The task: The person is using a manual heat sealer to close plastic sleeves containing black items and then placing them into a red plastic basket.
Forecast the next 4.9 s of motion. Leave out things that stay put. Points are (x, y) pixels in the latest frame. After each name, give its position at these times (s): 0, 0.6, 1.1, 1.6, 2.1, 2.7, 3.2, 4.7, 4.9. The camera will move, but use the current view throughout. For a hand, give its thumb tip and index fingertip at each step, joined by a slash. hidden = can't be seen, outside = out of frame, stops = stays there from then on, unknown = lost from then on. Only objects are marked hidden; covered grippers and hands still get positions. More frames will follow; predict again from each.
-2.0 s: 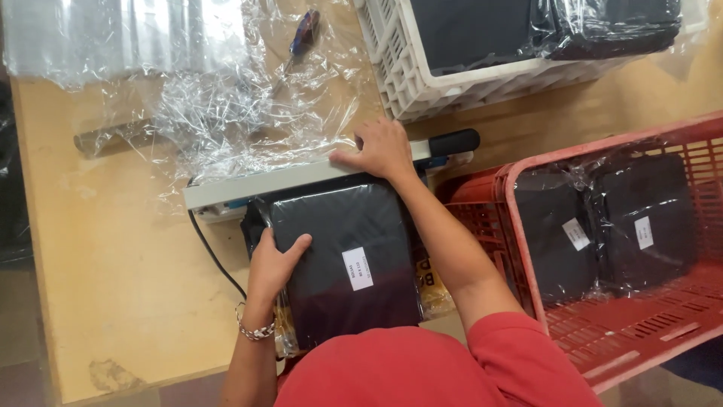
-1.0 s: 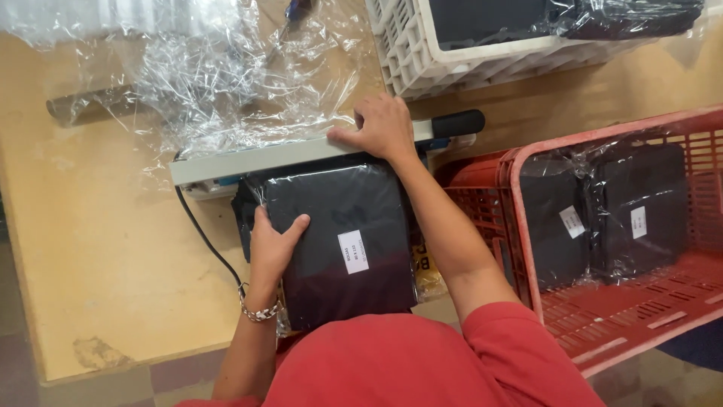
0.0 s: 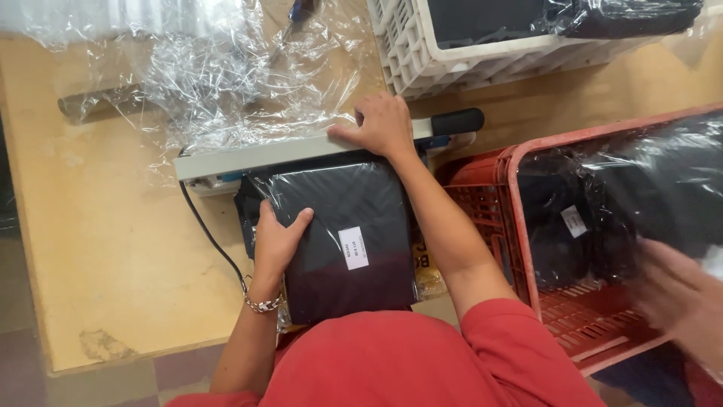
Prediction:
black pack in clear sleeve with white label: (342, 241) (342, 247) (340, 246) (337, 244) (332, 250) (318, 242) (309, 249) stops
manual heat sealer with grey lever and black handle: (327, 149) (328, 143) (325, 129) (324, 121) (332, 106) (324, 118) (321, 123) (321, 138) (320, 138)
left hand: (314, 206)/(273, 198) (314, 219)/(278, 208) (310, 208)/(272, 199) (298, 209)/(263, 202) (284, 218)/(269, 209) (265, 214)/(243, 205) (259, 219)/(246, 213) stops
right hand: (326, 129)/(363, 126) (325, 130)/(363, 127) (326, 129)/(362, 126) (335, 101)/(357, 111) (371, 96)/(376, 93) (361, 75)/(382, 90) (381, 101)/(378, 103) (372, 95)/(373, 102) (369, 95)/(372, 102)

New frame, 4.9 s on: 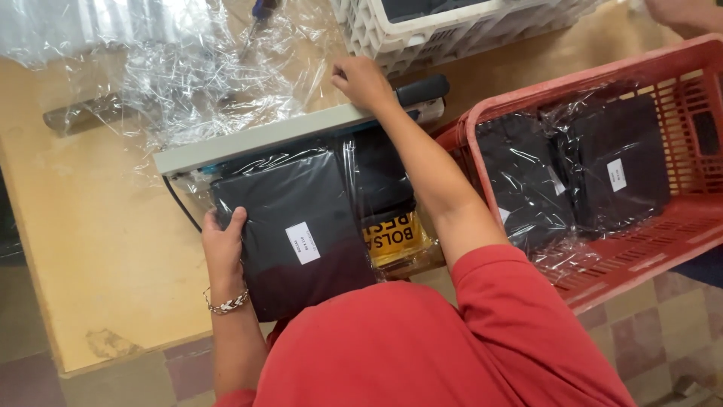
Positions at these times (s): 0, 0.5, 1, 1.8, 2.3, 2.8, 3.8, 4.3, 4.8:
black pack in clear sleeve with white label: (294, 235) (289, 235) (290, 236) (279, 251) (210, 290) (217, 164) hidden hidden hidden
manual heat sealer with grey lever and black handle: (299, 131) (298, 136) (300, 134) (303, 131) (299, 109) (300, 82) stops
left hand: (240, 207)/(224, 203) (240, 208)/(221, 204) (243, 211)/(218, 209) (233, 229)/(221, 223) (188, 338)/(137, 316) outside (134, 300)/(111, 287) (136, 369)/(120, 353) outside
right hand: (333, 78)/(337, 84) (330, 77)/(335, 83) (330, 75)/(336, 81) (322, 74)/(339, 79) (311, 53)/(321, 52) (340, 262)/(335, 174) outside unknown

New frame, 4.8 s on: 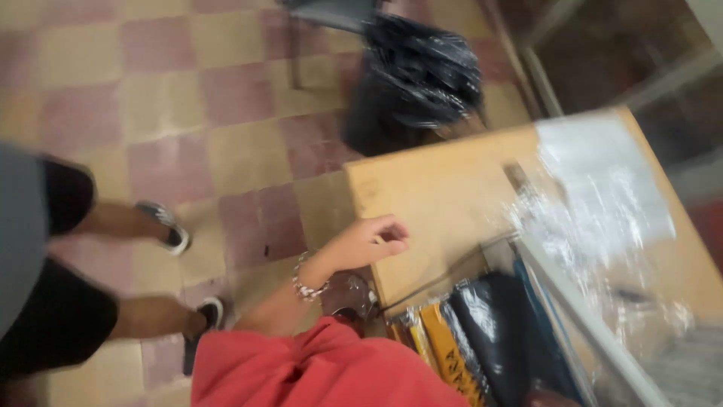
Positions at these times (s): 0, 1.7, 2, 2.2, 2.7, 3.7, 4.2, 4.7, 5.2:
black pack in clear sleeve with white label: outside outside outside outside outside outside outside (518, 404) (448, 372)

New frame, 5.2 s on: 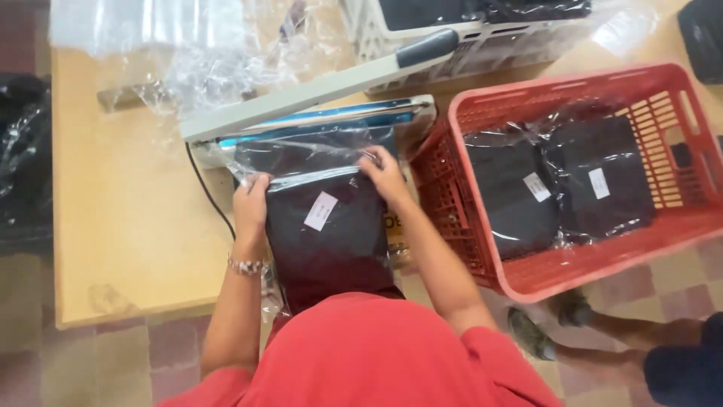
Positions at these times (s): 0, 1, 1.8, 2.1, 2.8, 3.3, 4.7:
black pack in clear sleeve with white label: (328, 232) (327, 230) (340, 218) (344, 217) (347, 207) (335, 203) (332, 194)
manual heat sealer with grey lever and black handle: (316, 104) (316, 104) (316, 104) (316, 104) (316, 104) (316, 104) (309, 122)
left hand: (268, 174)/(272, 173) (176, 149)/(178, 157) (257, 160)/(252, 160) (268, 160)/(278, 153) (246, 150)/(236, 151) (231, 150)/(224, 155) (360, 187)/(353, 152)
right hand: (361, 161)/(363, 151) (369, 120)/(371, 118) (403, 143)/(402, 144) (405, 142)/(409, 136) (388, 113)/(380, 110) (378, 109)/(378, 114) (314, 87)/(337, 101)

